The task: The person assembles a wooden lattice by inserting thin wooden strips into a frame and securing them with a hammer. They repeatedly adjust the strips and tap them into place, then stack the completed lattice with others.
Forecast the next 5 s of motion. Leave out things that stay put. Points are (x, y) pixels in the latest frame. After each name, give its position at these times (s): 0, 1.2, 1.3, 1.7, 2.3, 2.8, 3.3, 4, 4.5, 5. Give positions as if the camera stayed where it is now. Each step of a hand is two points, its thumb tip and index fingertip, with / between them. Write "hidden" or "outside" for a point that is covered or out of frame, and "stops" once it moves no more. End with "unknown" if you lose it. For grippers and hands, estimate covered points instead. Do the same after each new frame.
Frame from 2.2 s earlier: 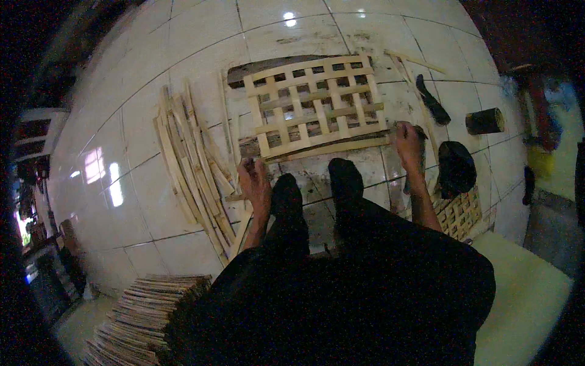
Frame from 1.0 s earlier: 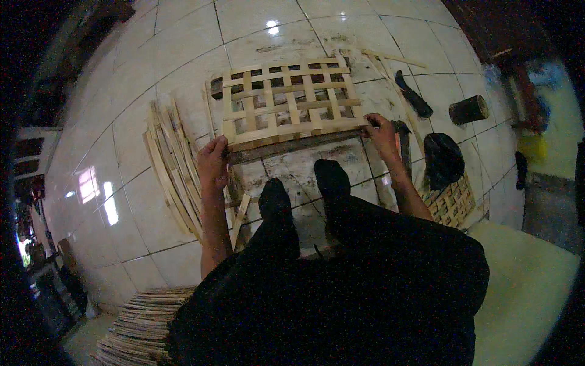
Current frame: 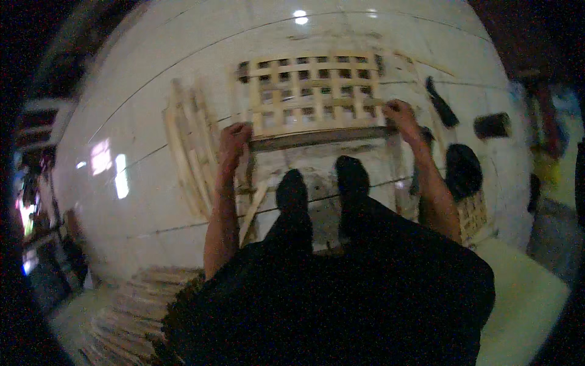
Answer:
thin bamboo strip: hidden hidden hidden hidden hidden hidden (200, 115) (227, 119) (241, 97) (322, 124)
left hand: (245, 129)/(246, 132) (250, 125)/(250, 129) (249, 125)/(248, 130) (247, 125)/(247, 131) (250, 127)/(250, 130) (256, 123)/(254, 128) (240, 131)/(230, 127) (230, 143)/(227, 138) (231, 135)/(225, 127) (292, 137)/(295, 123)

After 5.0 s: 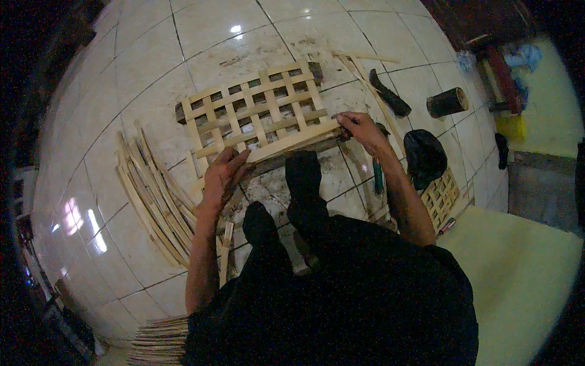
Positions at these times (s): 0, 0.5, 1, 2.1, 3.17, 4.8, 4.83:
left hand: (245, 168)/(245, 153) (250, 168)/(248, 155) (248, 169)/(249, 155) (246, 168)/(250, 153) (298, 164)/(300, 151) (322, 140)/(320, 134) (322, 140)/(320, 134)
right hand: (338, 119)/(334, 120) (340, 129)/(340, 128) (340, 129)/(339, 129) (337, 127)/(338, 129) (416, 153)/(423, 151) (374, 167)/(381, 161) (375, 166)/(381, 160)

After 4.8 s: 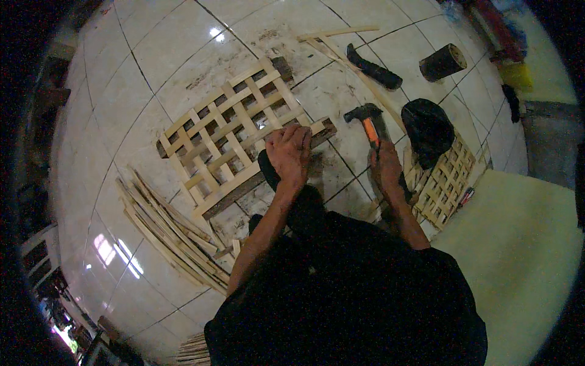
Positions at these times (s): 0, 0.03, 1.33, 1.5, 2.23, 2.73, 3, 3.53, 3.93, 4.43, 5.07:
claw hammer with orange handle: (371, 134) (371, 133) (336, 144) (338, 143) (345, 149) (335, 144) (349, 153) (353, 167) stops
left hand: (307, 136)/(305, 130) (308, 136)/(304, 130) (307, 135)/(304, 127) (303, 140)/(299, 131) (298, 142)/(296, 136) (295, 143)/(293, 134) (298, 147)/(295, 136) (206, 206)/(195, 191) (208, 205)/(199, 195) (207, 204)/(200, 194) (202, 200)/(193, 194)
right hand: (374, 149)/(381, 141) (374, 148)/(381, 140) (341, 152)/(343, 153) (342, 152)/(345, 153) (341, 155)/(344, 152) (337, 154)/(341, 152) (344, 163)/(346, 152) (391, 148)/(395, 139) (431, 122)/(435, 117) (433, 116)/(437, 111) (430, 123)/(431, 113)

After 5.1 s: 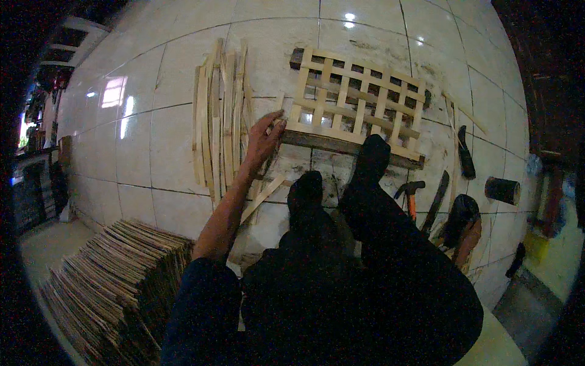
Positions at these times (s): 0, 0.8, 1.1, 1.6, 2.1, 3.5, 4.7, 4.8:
claw hammer with orange handle: (411, 206) (411, 206) (411, 206) (411, 206) (411, 206) (411, 204) (320, 136) (316, 134)
left hand: (283, 124)/(279, 113) (327, 141)/(330, 130) (327, 141)/(330, 129) (324, 141)/(330, 129) (343, 151)/(340, 134) (290, 131)/(288, 126) stops
right hand: (467, 221)/(472, 216) (390, 139)/(391, 131) (386, 137)/(387, 129) (381, 138)/(383, 130) (367, 141)/(368, 134) (412, 208)/(416, 204) (327, 146)/(329, 143) (325, 146)/(329, 143)

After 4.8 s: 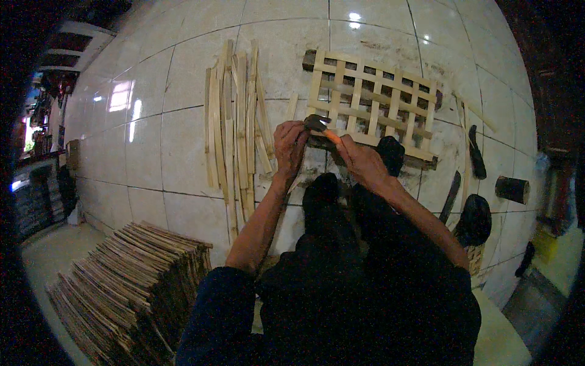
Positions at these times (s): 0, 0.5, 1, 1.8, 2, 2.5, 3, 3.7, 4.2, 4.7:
claw hammer with orange handle: (332, 136) (348, 132) (348, 136) (328, 131) (331, 134) (330, 133) (330, 137) (438, 204) stops
left hand: (305, 133)/(304, 129) (302, 135)/(302, 121) (300, 134)/(302, 121) (300, 124)/(304, 120) (300, 125)/(304, 120) (299, 123)/(303, 118) (299, 126)/(302, 121) (345, 136)/(347, 122) stops
right hand: (340, 148)/(344, 144) (355, 143)/(357, 143) (360, 145)/(363, 147) (343, 141)/(349, 137) (341, 142)/(348, 137) (341, 143)/(348, 138) (341, 143)/(348, 138) (431, 209)/(436, 210) (460, 222)/(463, 220) (466, 224)/(469, 228)

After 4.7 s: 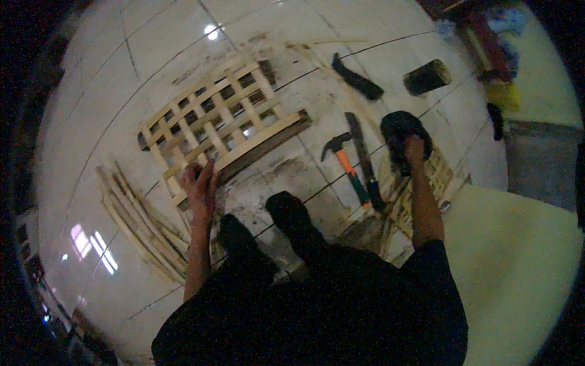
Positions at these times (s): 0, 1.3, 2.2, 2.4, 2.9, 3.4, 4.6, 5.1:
claw hammer with orange handle: (346, 163) (346, 163) (346, 163) (346, 163) (349, 159) (304, 158) (266, 157) (272, 145)
left hand: (222, 170)/(215, 159) (228, 169)/(220, 156) (286, 185)/(283, 165) (278, 184)/(278, 173) (250, 148)/(246, 144) (254, 146)/(250, 142) (242, 142)/(223, 123) unknown
right hand: (417, 140)/(423, 141) (287, 176)/(287, 173) (285, 171)/(286, 174) (298, 174)/(301, 172) (354, 170)/(361, 160) (316, 166)/(317, 158) (282, 169)/(290, 158) (286, 156)/(289, 151)

